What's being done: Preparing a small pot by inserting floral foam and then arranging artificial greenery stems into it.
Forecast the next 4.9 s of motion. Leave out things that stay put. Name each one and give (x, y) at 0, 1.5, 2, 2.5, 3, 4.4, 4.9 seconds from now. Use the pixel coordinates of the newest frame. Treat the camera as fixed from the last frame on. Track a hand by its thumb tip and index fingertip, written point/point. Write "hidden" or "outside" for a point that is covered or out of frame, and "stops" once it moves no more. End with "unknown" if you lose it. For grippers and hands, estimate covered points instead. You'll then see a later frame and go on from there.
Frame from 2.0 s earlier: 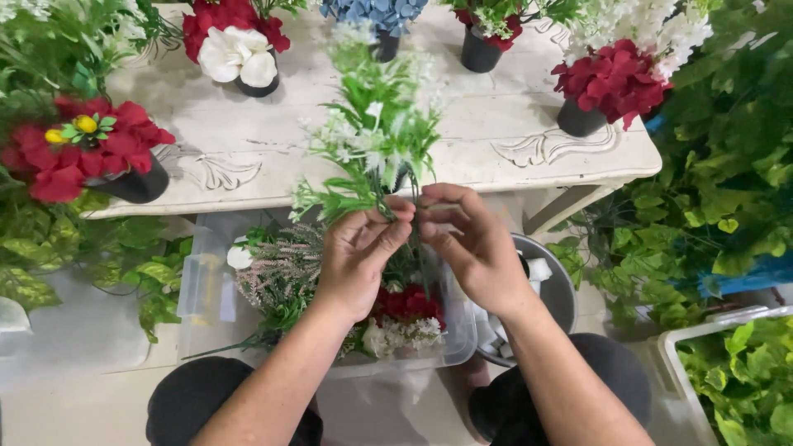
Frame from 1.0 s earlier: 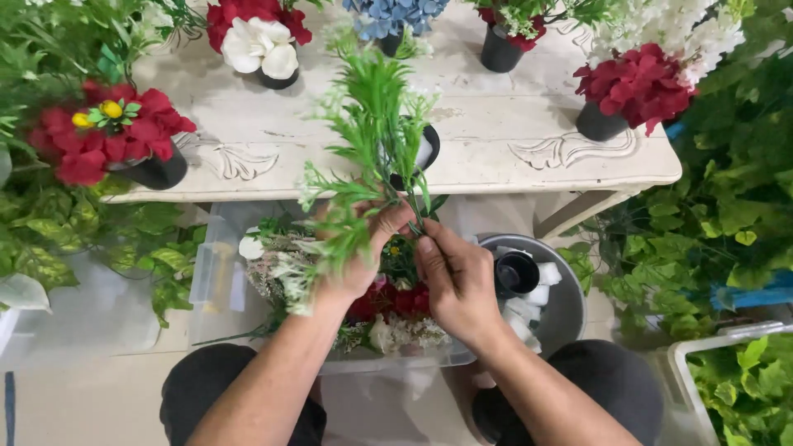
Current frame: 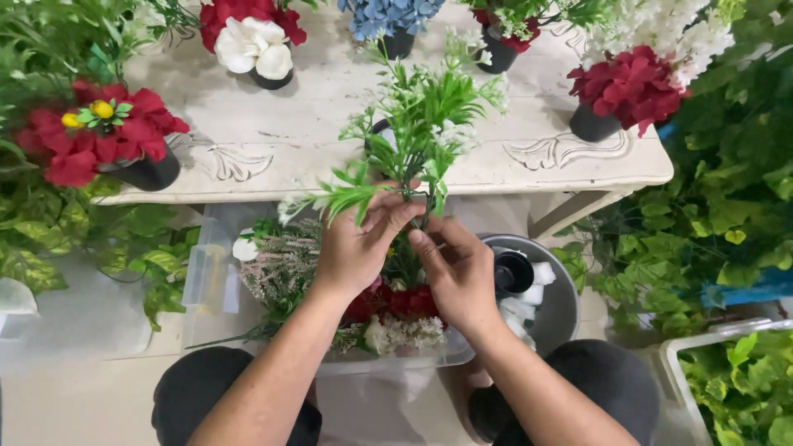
green sprig with small white flowers: (409, 142) (429, 156) (438, 168) (449, 165) (461, 173) (466, 145) (449, 159)
left hand: (417, 204)/(415, 212) (441, 234)/(439, 232) (440, 226)/(428, 241) (444, 242)/(434, 241) (445, 252)/(441, 250) (444, 239)/(443, 225) (435, 237)/(437, 240)
right hand: (418, 233)/(413, 228) (444, 213)/(462, 200) (447, 221)/(459, 222) (486, 208)/(483, 225) (479, 208)/(479, 227) (449, 216)/(454, 212) (436, 222)/(442, 224)

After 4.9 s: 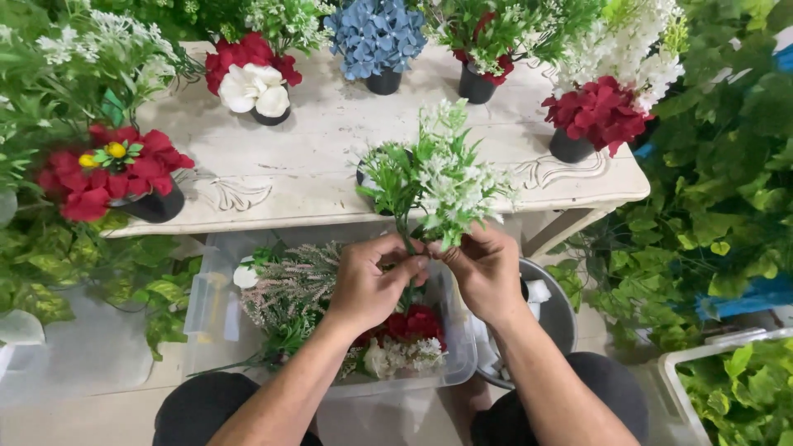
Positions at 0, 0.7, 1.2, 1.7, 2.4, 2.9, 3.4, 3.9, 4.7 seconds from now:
green sprig with small white flowers: (434, 183) (413, 160) (437, 162) (418, 154) (374, 169) (402, 176) (401, 175) (425, 161) (405, 144)
left hand: (424, 255)/(426, 258) (417, 247)/(413, 232) (422, 245)/(404, 224) (422, 250)/(414, 227) (409, 249)/(406, 230) (421, 240)/(414, 240) (408, 256)/(406, 252) (415, 249)/(408, 247) (399, 238)/(401, 219)
right hand: (425, 242)/(430, 243) (415, 243)/(416, 238) (392, 284)/(399, 260) (400, 270)/(393, 271) (395, 274)/(388, 284) (398, 273)/(388, 286) (398, 271)/(391, 265) (408, 258)/(395, 258) (400, 276)/(393, 272)

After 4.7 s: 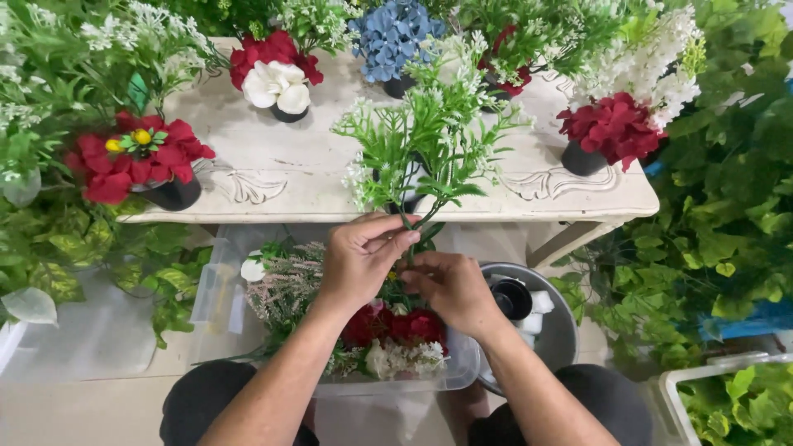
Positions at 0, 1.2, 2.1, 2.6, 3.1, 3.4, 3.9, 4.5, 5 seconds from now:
green sprig with small white flowers: (424, 146) (448, 156) (460, 146) (465, 146) (467, 154) (477, 141) (474, 153) (498, 135) (508, 142)
small black pot with white foam: (401, 186) (401, 186) (401, 186) (401, 186) (401, 186) (401, 186) (400, 178) (417, 205) (412, 206)
left hand: (413, 237)/(416, 218) (439, 270)/(443, 261) (438, 270)/(441, 257) (447, 273)/(450, 266) (446, 270)/(448, 262) (440, 269)/(440, 251) (422, 219)/(366, 171) (427, 217)/(392, 175) (416, 254)/(387, 172)
right hand: (410, 275)/(404, 271) (434, 235)/(438, 222) (439, 227)/(438, 220) (440, 227)/(435, 241) (433, 237)/(427, 228) (444, 228)/(440, 231) (443, 227)/(438, 220) (460, 218)/(455, 211) (463, 220)/(459, 211)

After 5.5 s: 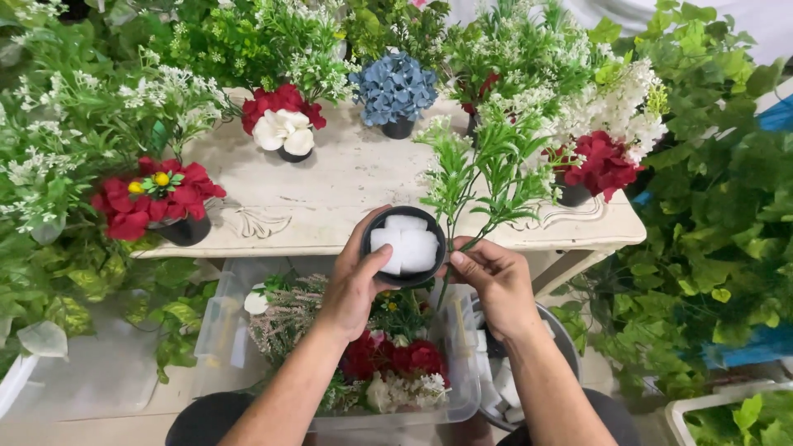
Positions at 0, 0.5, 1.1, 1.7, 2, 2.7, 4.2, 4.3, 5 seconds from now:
green sprig with small white flowers: (486, 180) (486, 178) (501, 177) (497, 177) (497, 169) (590, 146) (484, 147) (487, 148) (474, 150)
small black pot with white foam: (404, 247) (405, 248) (409, 235) (406, 251) (414, 257) (456, 327) (451, 311) stops
left hand: (389, 247)/(387, 209) (399, 255)/(392, 216) (409, 278)/(379, 209) (368, 242)/(419, 237) (369, 237)/(427, 250) (445, 372)/(470, 317) (456, 331)/(459, 290) (464, 339)/(457, 288) (472, 334)/(459, 290)
right hand: (452, 255)/(450, 246) (454, 253)/(452, 244) (456, 252)/(454, 243) (453, 255)/(450, 246) (460, 251)/(455, 244) (536, 215)/(526, 202) (462, 219)/(451, 212) (462, 217)/(451, 209) (454, 223)/(444, 221)

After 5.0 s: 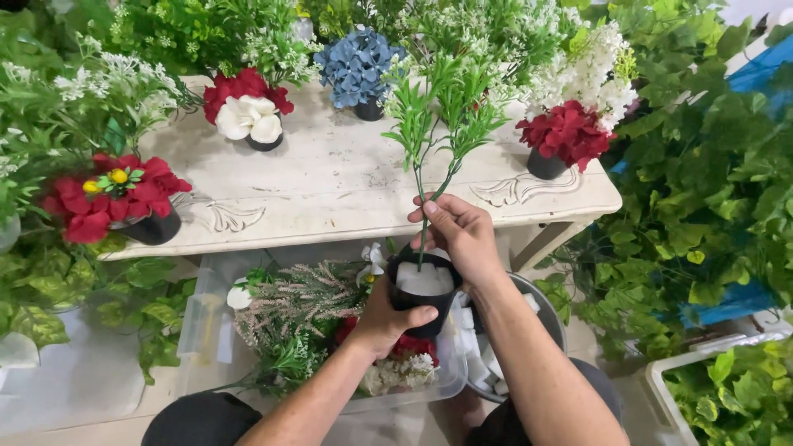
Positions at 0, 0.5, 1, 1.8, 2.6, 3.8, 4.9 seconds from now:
green sprig with small white flowers: (442, 126) (437, 128) (436, 129) (426, 143) (423, 147) (416, 156) (391, 133)
small black pot with white foam: (424, 292) (423, 293) (421, 293) (421, 293) (418, 289) (414, 283) (394, 266)
left hand: (450, 313)/(436, 269) (451, 313)/(438, 268) (447, 308)/(433, 267) (436, 293)/(430, 275) (434, 284)/(431, 269) (432, 285)/(425, 258) (417, 282)/(409, 246)
right hand: (427, 203)/(417, 201) (426, 207)/(416, 206) (424, 207)/(413, 211) (417, 215)/(410, 222) (414, 219)/(408, 224) (405, 234)/(409, 242) (434, 227)/(399, 216)

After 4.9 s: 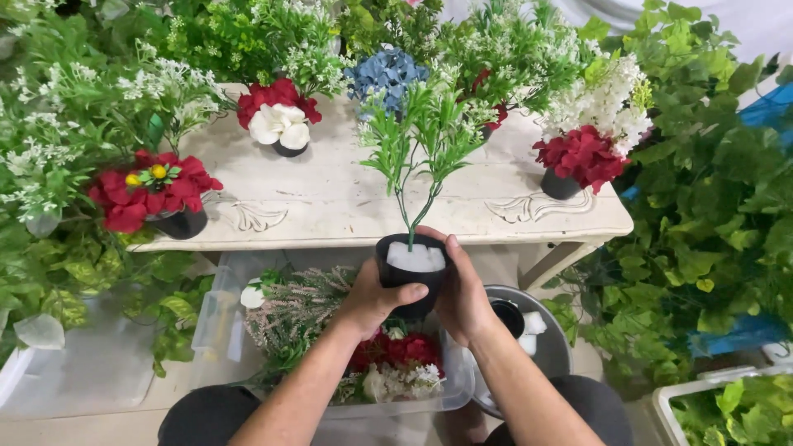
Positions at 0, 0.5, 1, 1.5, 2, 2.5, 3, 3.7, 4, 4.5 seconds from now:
green sprig with small white flowers: (419, 146) (431, 152) (438, 156) (442, 157) (440, 154) (411, 133) (347, 137) (312, 162) (316, 161) (318, 165)
small black pot with white foam: (413, 273) (424, 283) (427, 287) (428, 287) (426, 286) (407, 262) (358, 225) (325, 213) (330, 217) (332, 221)
left hand: (436, 288)/(428, 254) (451, 300)/(444, 265) (451, 304)/(440, 271) (450, 306)/(440, 267) (452, 307)/(442, 266) (433, 290)/(425, 245) (381, 249)/(372, 204) (329, 237)/(343, 191) (332, 242)/(345, 201) (334, 246)/(347, 200)
right hand: (454, 237)/(419, 226) (441, 239)/(432, 230) (431, 234)/(426, 236) (432, 236)/(427, 237) (432, 236)/(427, 231) (449, 234)/(425, 214) (392, 295)/(391, 299) (327, 365)/(321, 358) (311, 378)/(309, 380) (301, 389)/(304, 383)

